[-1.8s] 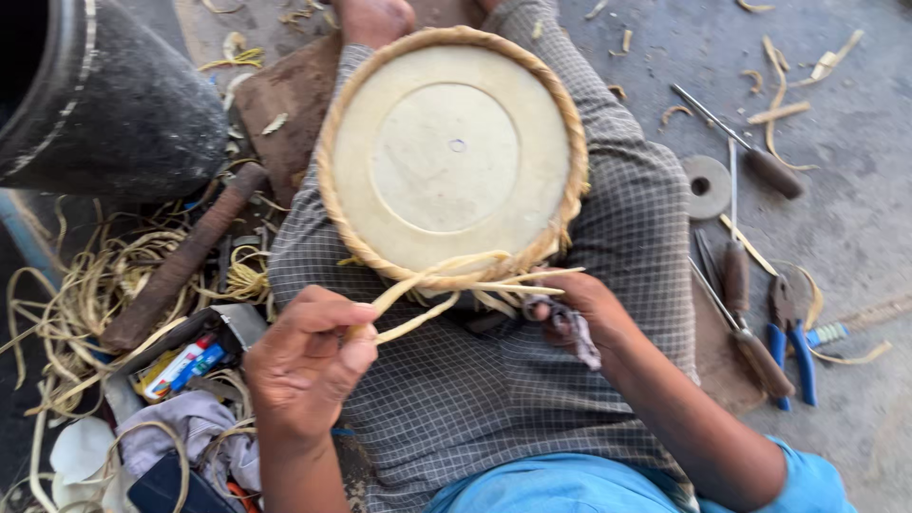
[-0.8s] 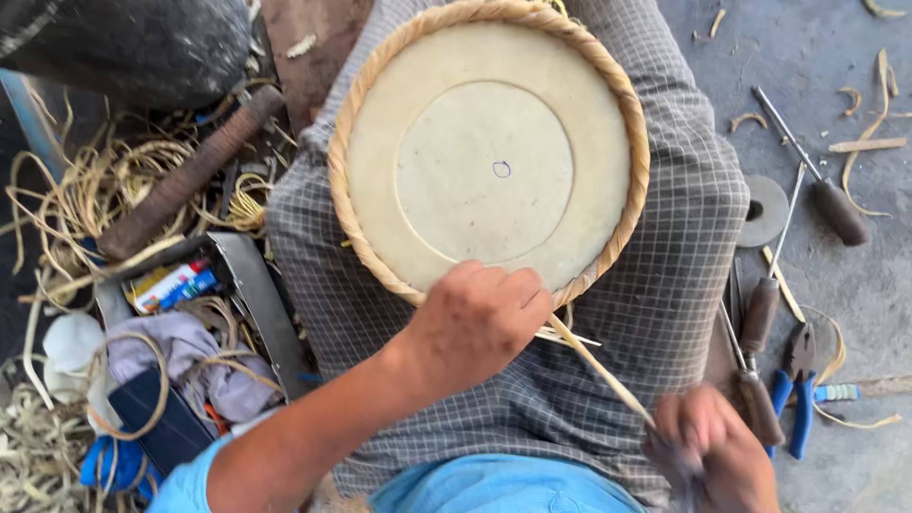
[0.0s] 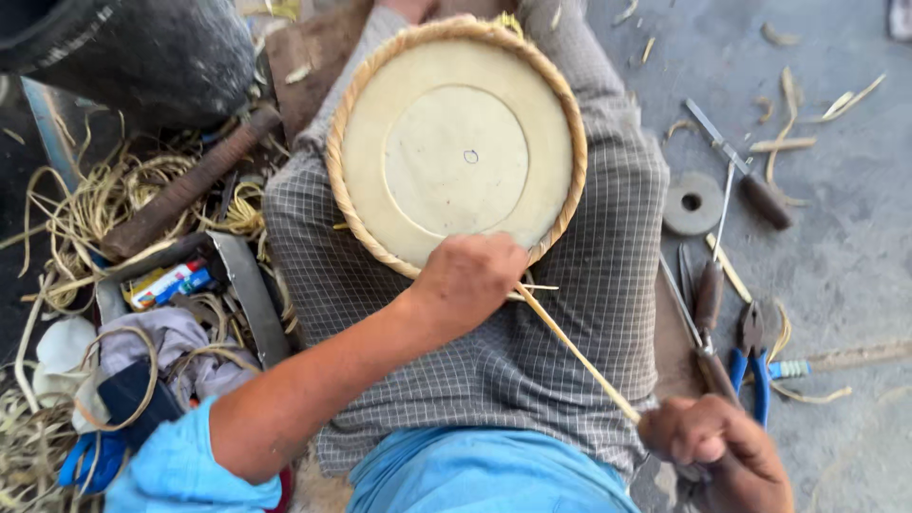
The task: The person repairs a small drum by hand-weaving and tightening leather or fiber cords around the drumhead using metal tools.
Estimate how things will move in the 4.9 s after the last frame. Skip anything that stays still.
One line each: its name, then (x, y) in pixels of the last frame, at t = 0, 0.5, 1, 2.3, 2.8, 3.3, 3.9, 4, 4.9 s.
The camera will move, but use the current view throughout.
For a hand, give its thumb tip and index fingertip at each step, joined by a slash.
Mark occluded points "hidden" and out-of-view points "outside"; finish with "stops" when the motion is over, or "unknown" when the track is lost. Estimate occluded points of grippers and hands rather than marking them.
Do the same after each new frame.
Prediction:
small drum with braided rim: (456, 150) (451, 143) (451, 144) (481, 178) (473, 164) (463, 165) (466, 166) (469, 156) (474, 161)
small grey rag: (687, 476) hidden hidden hidden hidden hidden hidden hidden (608, 412)
wooden-handled metal tool: (705, 353) (705, 353) (705, 353) (705, 353) (716, 364) (710, 370) (721, 197) (737, 58) hidden
rawhide lacing strip: (577, 353) (533, 271) (516, 313) (552, 343) (623, 314) (619, 315) (617, 310) (616, 302) (548, 353)
left hand: (508, 263)/(505, 269) (464, 278)/(477, 256) (486, 251)/(486, 245) (504, 291)/(478, 295) (485, 299)/(465, 295) (475, 300)/(458, 297) (482, 293)/(473, 284) (488, 283)/(477, 274) (489, 268)/(490, 258)
right hand: (716, 432)/(702, 453) (568, 280)/(571, 268) (518, 349)/(520, 337) (591, 375)/(585, 364) (707, 383)/(713, 374) (732, 330)/(754, 319) (729, 185)/(737, 189) (746, 80)/(757, 70) (580, 431)/(579, 405)

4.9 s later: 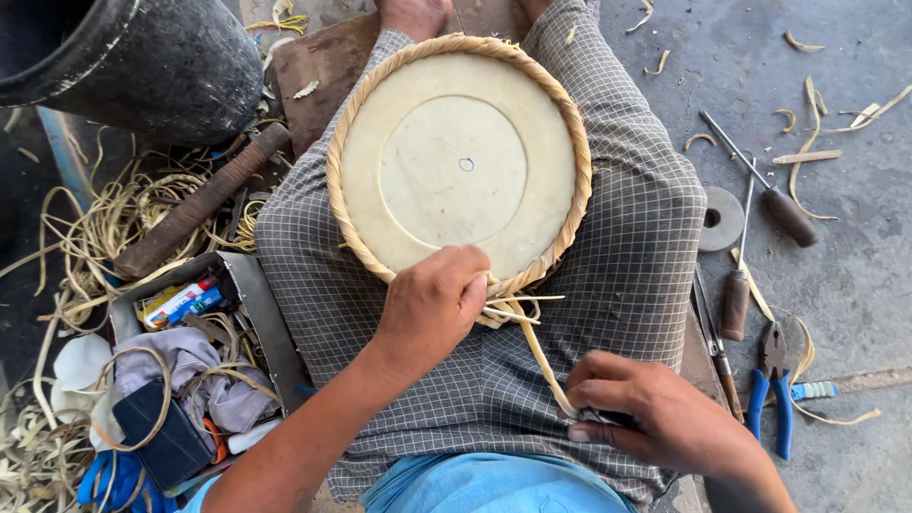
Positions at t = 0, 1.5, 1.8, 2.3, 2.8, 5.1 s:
small drum with braided rim: (459, 167) (450, 174) (450, 174) (452, 165) (436, 156) hidden
small grey rag: (604, 419) (651, 350) (621, 356) (565, 368) (502, 381) (730, 404)
dark metal knife: (712, 339) (712, 339) (712, 339) (712, 339) (712, 339) (742, 269)
rawhide lacing strip: (542, 359) (583, 322) (571, 346) (575, 326) stops
left hand: (478, 274)/(480, 264) (462, 267)/(457, 260) (431, 312)/(428, 297) (462, 354)/(459, 324) (423, 299)/(437, 262) unknown
right hand: (575, 439)/(575, 411) (639, 348)/(639, 343) (659, 365)/(662, 362) (493, 327)/(488, 296) (517, 347)/(499, 370) (737, 334)/(740, 344)

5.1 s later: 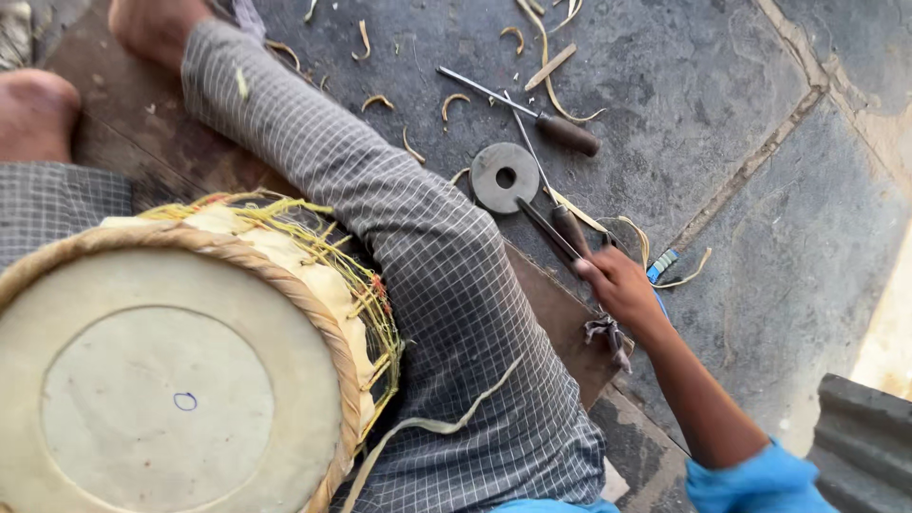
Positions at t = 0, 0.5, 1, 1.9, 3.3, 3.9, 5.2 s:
small drum with braided rim: hidden hidden hidden (221, 388) (226, 307) (226, 307) (221, 364)
dark metal knife: (553, 232) (518, 155) (487, 154) (528, 145) (551, 96) outside (265, 502)
right hand: (582, 272)/(590, 276) (538, 173)/(552, 172) (532, 193)/(514, 174) (549, 184)/(548, 163) (556, 133)/(568, 112) outside/(329, 508) outside/(363, 495)

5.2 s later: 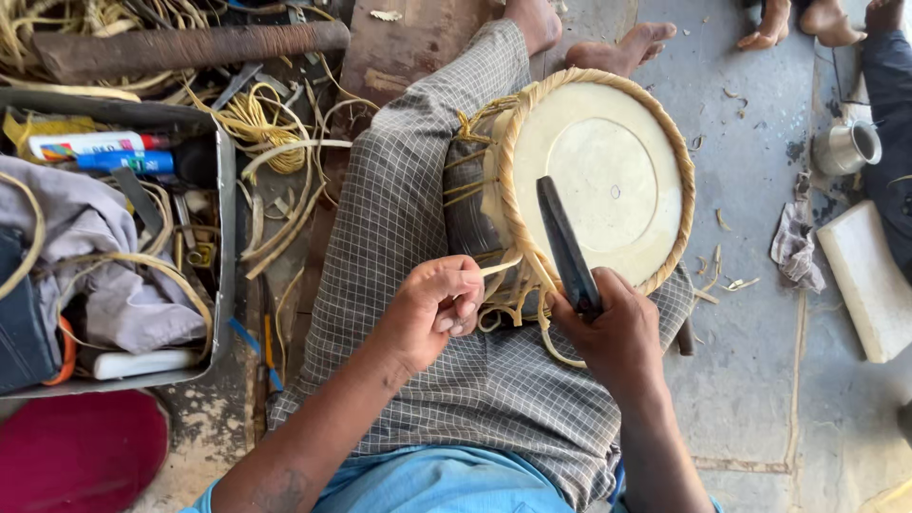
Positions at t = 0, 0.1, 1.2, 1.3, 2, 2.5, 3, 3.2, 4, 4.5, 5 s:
small drum with braided rim: (584, 188) (589, 186) (609, 165) stops
dark metal knife: (567, 249) (567, 247) (556, 295) (559, 292) (556, 274) (545, 244) (551, 250) (714, 179) outside outside (695, 329)
left hand: (479, 283)/(469, 297) (491, 293)/(480, 303) (532, 266)/(521, 269) (534, 265)/(522, 268) (534, 259)/(520, 262) (540, 246)/(523, 256) (544, 245)/(537, 248) (547, 245)/(534, 253) (504, 282)/(499, 286) (529, 267)/(517, 281) (531, 254)/(521, 258)
right hand: (553, 300)/(587, 307) (553, 303)/(591, 308) (572, 373)/(583, 325) (573, 367)/(583, 321) (573, 339)/(578, 303) (568, 315)/(570, 288) (580, 328)/(580, 318) (681, 278)/(686, 271) outside outside (688, 389)/(680, 354)

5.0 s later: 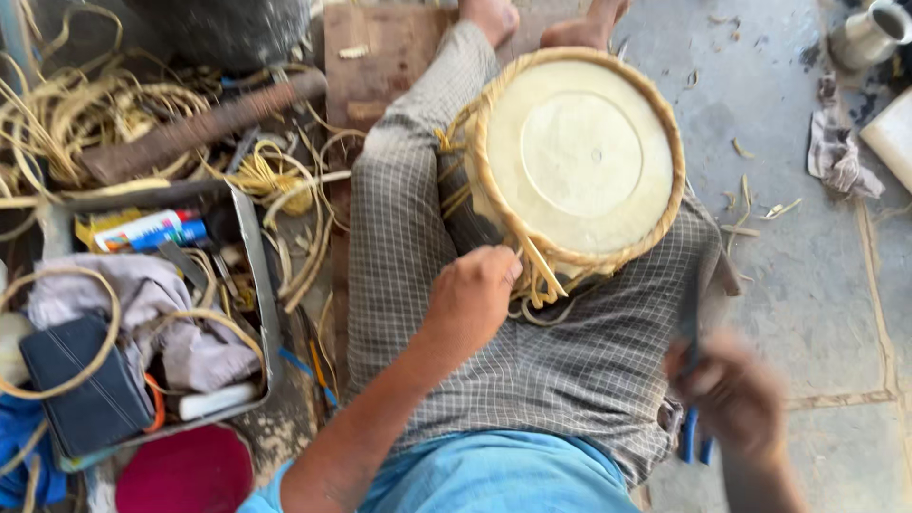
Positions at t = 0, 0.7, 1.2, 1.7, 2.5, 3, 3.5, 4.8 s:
dark metal knife: (694, 306) (550, 296) (550, 294) (553, 298) (520, 246) (538, 275) (559, 300) (489, 227)
left hand: (517, 267)/(509, 272) (517, 276)/(508, 275) (519, 271)/(508, 277) (522, 269)/(506, 279) (526, 267)/(509, 282) (532, 269)/(514, 291) (523, 260)/(512, 282) (500, 260)/(507, 287)
right hand: (701, 369)/(685, 335) (585, 364)/(582, 322) (590, 362)/(586, 321) (595, 369)/(589, 329) (569, 332)/(568, 300) (568, 328)/(567, 303) (578, 338)/(575, 303) (550, 320)/(546, 289)

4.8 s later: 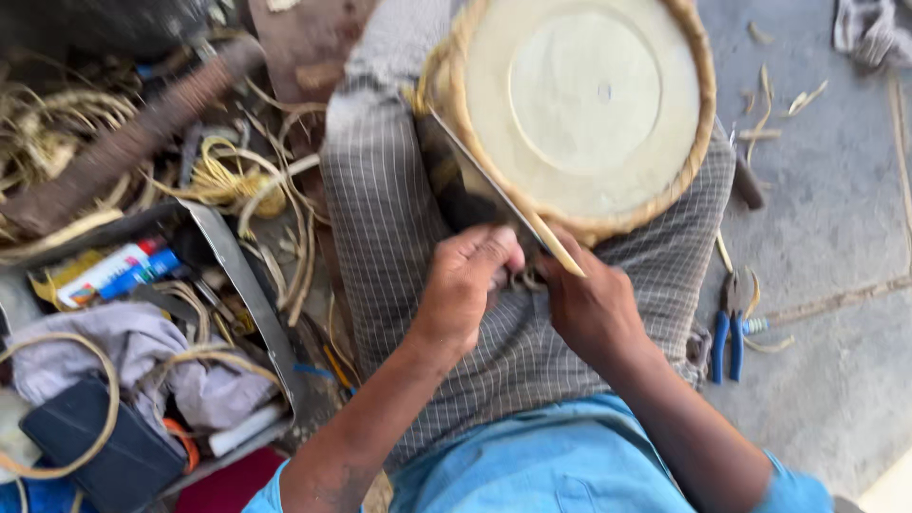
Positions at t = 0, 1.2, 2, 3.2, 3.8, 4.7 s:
dark metal knife: (487, 181) (704, 203) (587, 250) (629, 225) (598, 243) (540, 253)
short rawhide offcut: hidden (347, 167) (324, 168) (324, 168) (324, 168) hidden
left hand: (503, 230)/(512, 261) (373, 189)/(348, 164) (510, 200)/(506, 207) (543, 224)/(524, 197) (491, 230)/(470, 194) (521, 251)/(508, 255)
right hand: (561, 288)/(556, 253) (658, 316)/(646, 277) (592, 340)/(592, 296) (644, 320)/(637, 279) (620, 318)/(604, 281) (616, 313)/(595, 268)

